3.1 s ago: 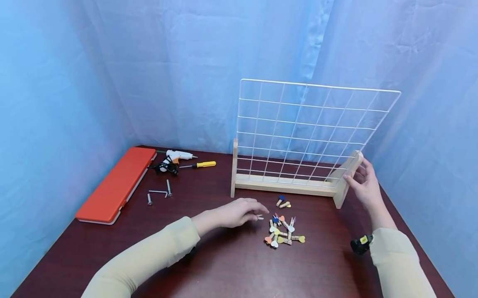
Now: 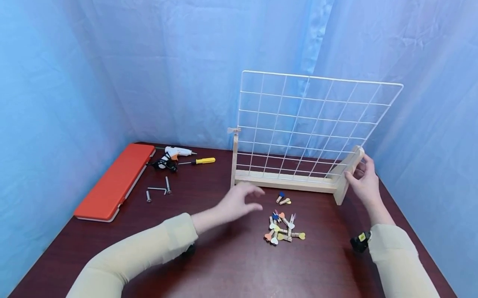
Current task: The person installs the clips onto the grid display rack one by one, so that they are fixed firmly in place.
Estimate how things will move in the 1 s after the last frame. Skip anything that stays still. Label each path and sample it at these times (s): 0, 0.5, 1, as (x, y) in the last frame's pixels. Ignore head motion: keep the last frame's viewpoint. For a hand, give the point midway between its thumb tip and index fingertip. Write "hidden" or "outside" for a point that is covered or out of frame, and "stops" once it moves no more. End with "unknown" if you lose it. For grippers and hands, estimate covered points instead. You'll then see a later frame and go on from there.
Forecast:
left hand: (267, 199) (273, 235) (270, 229)

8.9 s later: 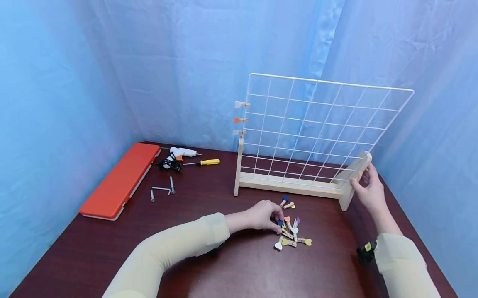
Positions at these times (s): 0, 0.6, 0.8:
navy heart clip: (280, 223) (274, 224) (272, 214)
left hand: (285, 225) (277, 220) (274, 207)

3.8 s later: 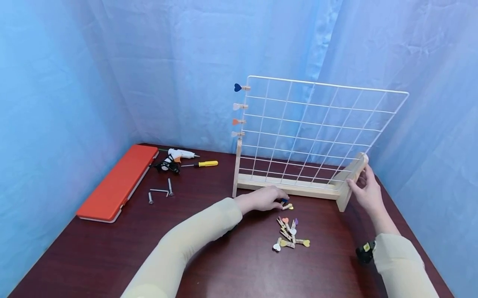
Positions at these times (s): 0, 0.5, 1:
navy heart clip: (284, 202) (279, 206) (274, 175)
left hand: (289, 202) (285, 208) (284, 176)

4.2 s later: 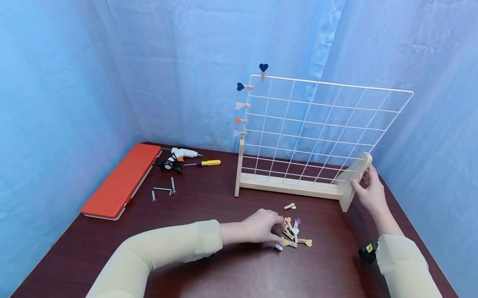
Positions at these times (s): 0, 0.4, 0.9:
white heart clip: (279, 246) (280, 243) (277, 235)
left hand: (287, 238) (283, 244) (277, 231)

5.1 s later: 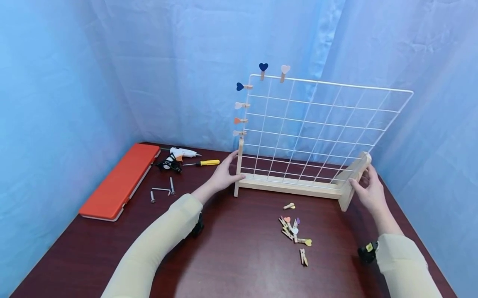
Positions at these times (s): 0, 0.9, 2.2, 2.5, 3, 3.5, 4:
purple heart clip: (297, 222) (297, 222) (297, 220) (311, 211) (313, 207) (312, 204) (322, 173)
right hand: (359, 169) (366, 170) (303, 216) (316, 209) (319, 205) (318, 202) (327, 170)

